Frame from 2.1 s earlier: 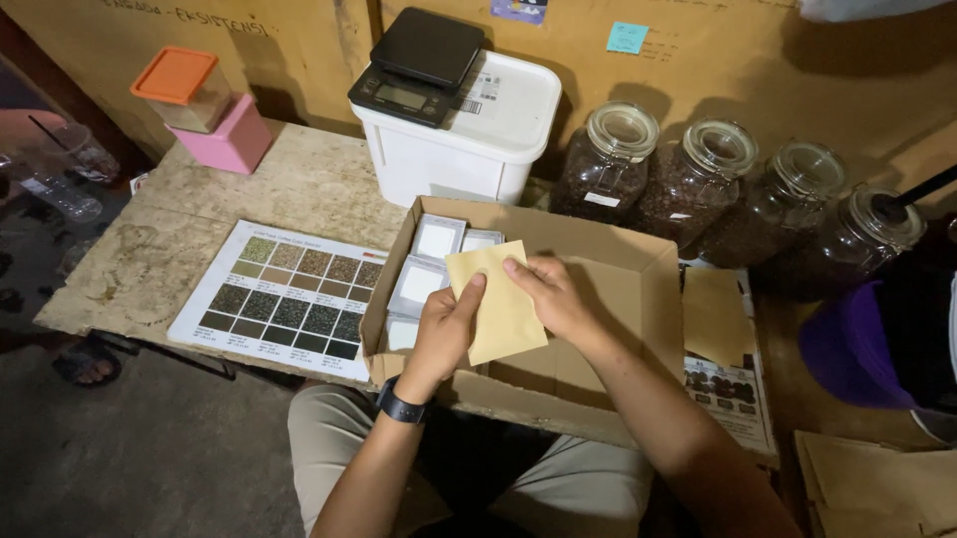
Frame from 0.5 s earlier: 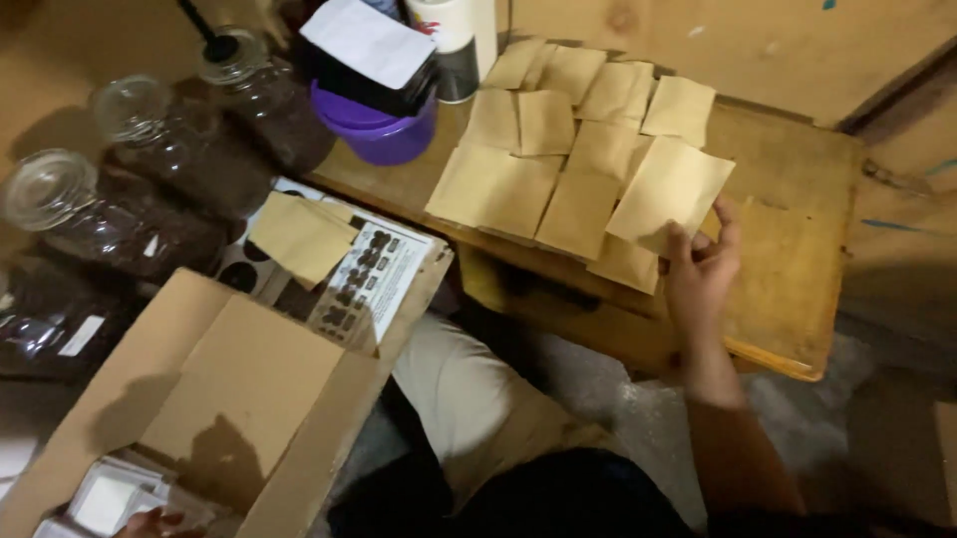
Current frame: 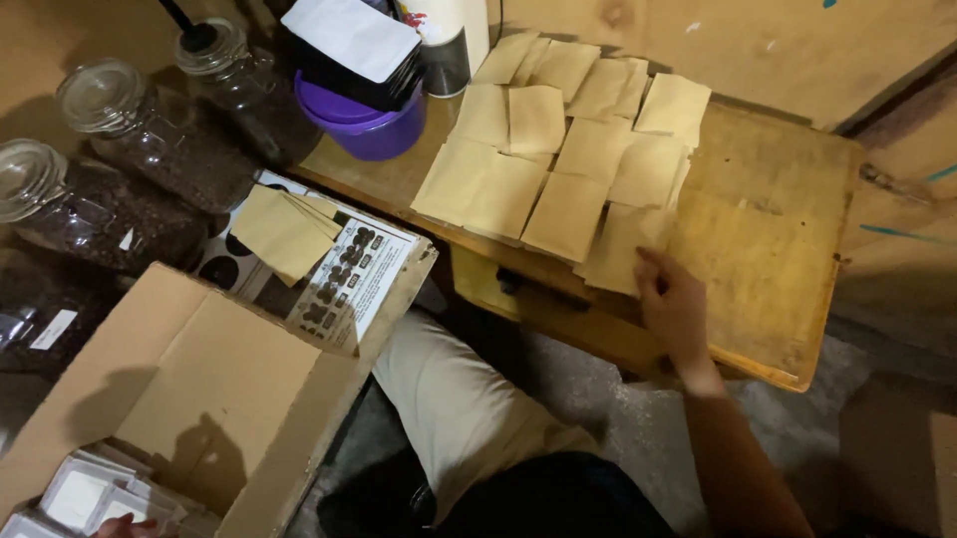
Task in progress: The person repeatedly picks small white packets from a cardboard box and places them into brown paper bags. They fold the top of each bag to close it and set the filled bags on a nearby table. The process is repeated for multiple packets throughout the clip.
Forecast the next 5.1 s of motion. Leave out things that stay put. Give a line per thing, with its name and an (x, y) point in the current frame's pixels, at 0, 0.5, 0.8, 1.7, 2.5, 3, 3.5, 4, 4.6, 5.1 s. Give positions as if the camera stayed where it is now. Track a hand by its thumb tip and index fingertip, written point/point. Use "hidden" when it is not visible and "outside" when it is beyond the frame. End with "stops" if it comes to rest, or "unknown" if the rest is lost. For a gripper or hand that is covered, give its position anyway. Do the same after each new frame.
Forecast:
brown paper bag: (281, 232) (281, 232) (281, 232) (281, 232) (290, 234) (287, 251) (138, 483) (142, 480) (152, 475) (143, 494)
right hand: (644, 270)/(640, 248) (627, 276)/(628, 261) (631, 273)/(636, 250) (313, 272)/(291, 258) (330, 247)/(316, 238) (323, 237)/(332, 248) (169, 437)/(156, 430) (173, 438)/(166, 438) (182, 431)/(175, 431) (168, 444)/(149, 429)

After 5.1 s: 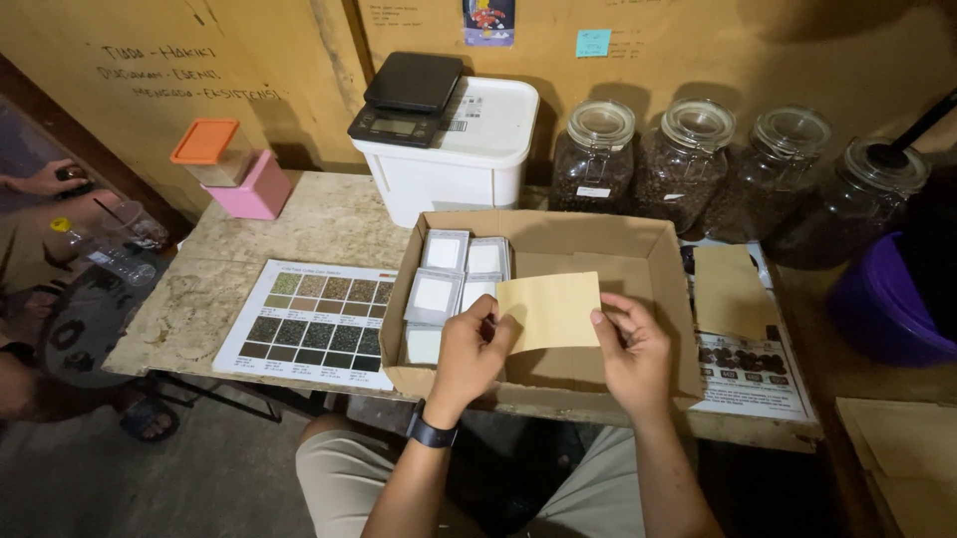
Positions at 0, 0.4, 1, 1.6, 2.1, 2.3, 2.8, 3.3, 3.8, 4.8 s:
brown paper bag: (550, 311) (554, 312) (534, 324) (526, 328) (524, 334) (525, 338) (511, 324) (508, 317) (508, 313) (477, 327)
left hand: (506, 321)/(501, 333) (519, 329)/(519, 335) (534, 333)/(540, 349) (541, 344)/(538, 356) (540, 350)/(537, 362) (532, 355)/(532, 366) (523, 346)/(524, 354) (516, 337)/(522, 345) (526, 328)/(523, 333) (451, 314)/(465, 270)
right hand: (599, 314)/(601, 295) (577, 321)/(581, 304) (544, 349)/(543, 329) (538, 359)/(540, 335) (543, 354)/(536, 341) (542, 354)/(535, 340) (541, 346)/(528, 363) (527, 344)/(523, 344) (549, 331)/(541, 328) (498, 370)/(497, 352)

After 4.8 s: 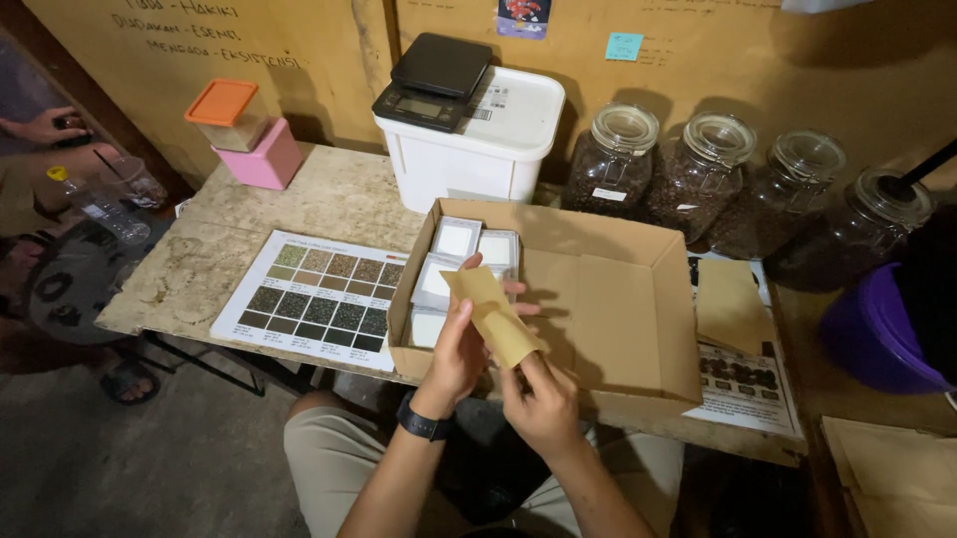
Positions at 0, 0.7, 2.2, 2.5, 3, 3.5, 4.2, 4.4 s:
brown paper bag: (492, 314) (486, 329) (418, 285) (420, 284) (421, 284) (425, 275) (449, 283) (451, 284)
small white packet: (488, 284) (488, 284) (488, 284) (488, 284) (483, 294) (523, 296) (528, 306) (527, 312)
left hand: (468, 298)/(483, 257) (476, 315)/(476, 275) (375, 261)/(396, 250) (376, 260)/(399, 249) (380, 260)/(399, 248) (392, 261)/(387, 246) (455, 287)/(402, 242) (460, 287)/(406, 240)
right hand: (507, 358)/(507, 341) (492, 374)/(492, 360) (508, 328)/(506, 314) (492, 329)/(489, 317) (498, 318)/(494, 303) (518, 287)/(524, 257) (512, 281)/(522, 269) (513, 280)/(519, 269)

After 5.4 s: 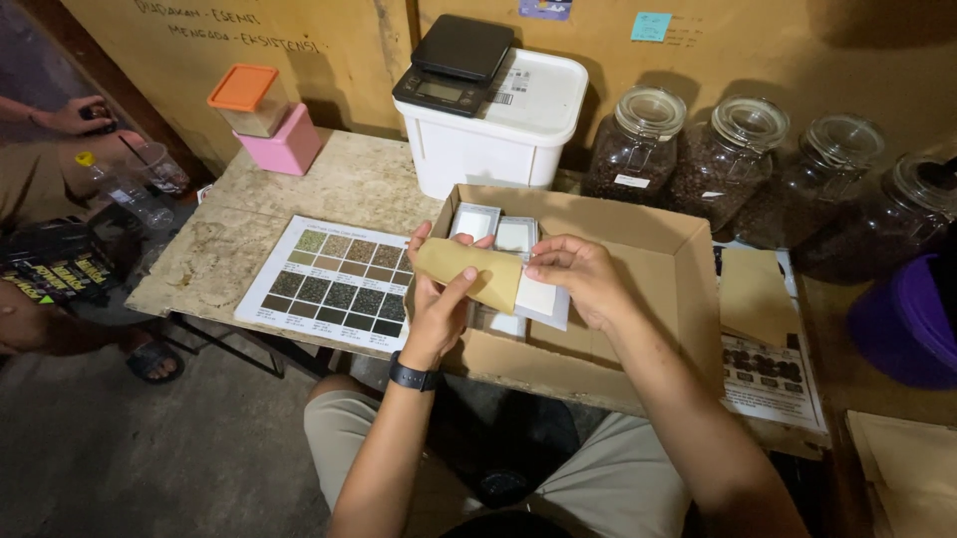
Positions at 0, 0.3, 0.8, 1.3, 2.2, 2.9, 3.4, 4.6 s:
small white packet: (541, 297) (545, 295) (550, 292) (549, 290) (544, 288) (542, 298) (539, 296) (543, 276)
left hand: (476, 271)/(427, 226) (476, 272)/(428, 226) (470, 270)/(431, 222) (468, 266)/(429, 222) (477, 269)/(423, 221) (491, 287)/(427, 220) (483, 280)/(426, 221) (501, 287)/(421, 217)
right hand: (527, 279)/(533, 252) (528, 280)/(534, 252) (529, 279)/(531, 254) (527, 274)/(537, 255) (530, 270)/(539, 245) (528, 284)/(528, 254) (529, 280)/(534, 249) (527, 277)/(534, 233)

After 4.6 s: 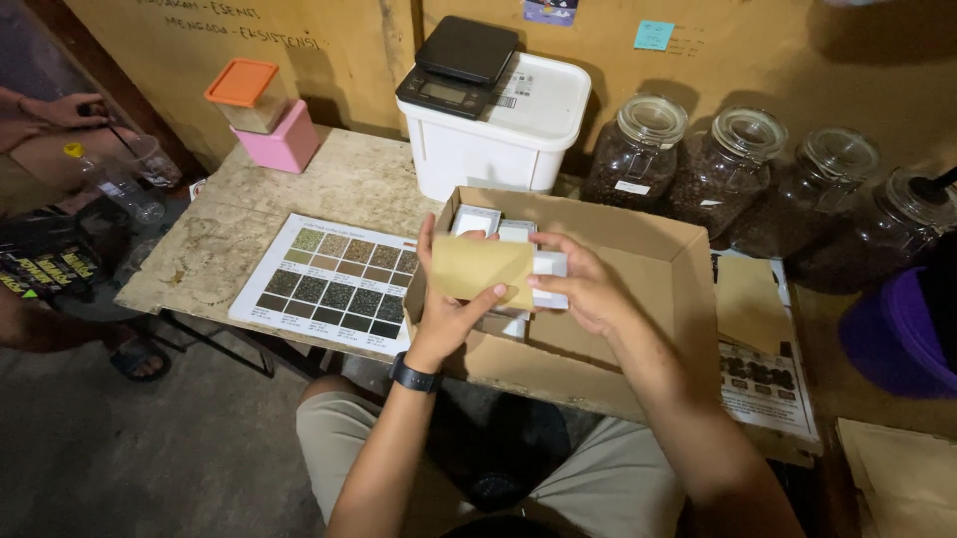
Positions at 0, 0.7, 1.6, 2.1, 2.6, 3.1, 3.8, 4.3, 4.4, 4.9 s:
brown paper bag: (481, 272) (462, 266) (455, 267) (452, 270) (446, 276) (458, 278) (484, 271) (532, 259) (529, 273) (519, 295)
small white packet: (544, 279) (517, 283) (506, 286) hidden hidden hidden hidden hidden hidden hidden
left hand: (502, 290)/(423, 218) (460, 246)/(421, 236) (451, 247)/(413, 232) (442, 237)/(471, 234) (435, 254)/(413, 241) (451, 258)/(461, 245) (440, 253)/(450, 239) (523, 299)/(495, 260) (537, 306)/(516, 267) (527, 273)/(519, 277)
right hand: (528, 281)/(535, 236) (518, 289)/(517, 280) (517, 281)/(508, 288) (515, 285)/(502, 284) (500, 302)/(489, 288) (504, 300)/(496, 294) (523, 281)/(521, 291) (562, 244)/(589, 214) (553, 252)/(581, 216) (540, 257)/(535, 269)

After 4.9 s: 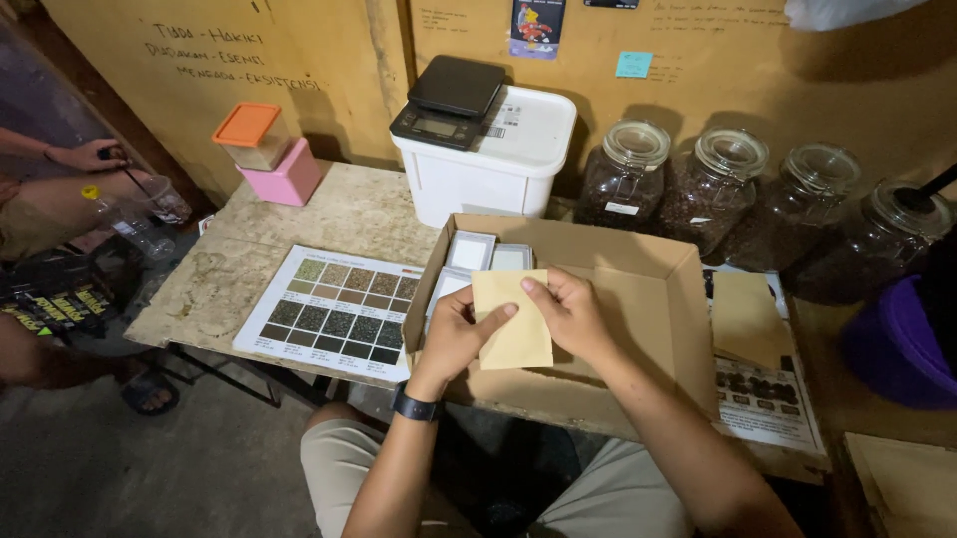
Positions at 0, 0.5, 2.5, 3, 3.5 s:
brown paper bag: (511, 318) (519, 283) outside outside outside
right hand: (531, 281)/(527, 292) (529, 284)/(531, 284) outside outside outside

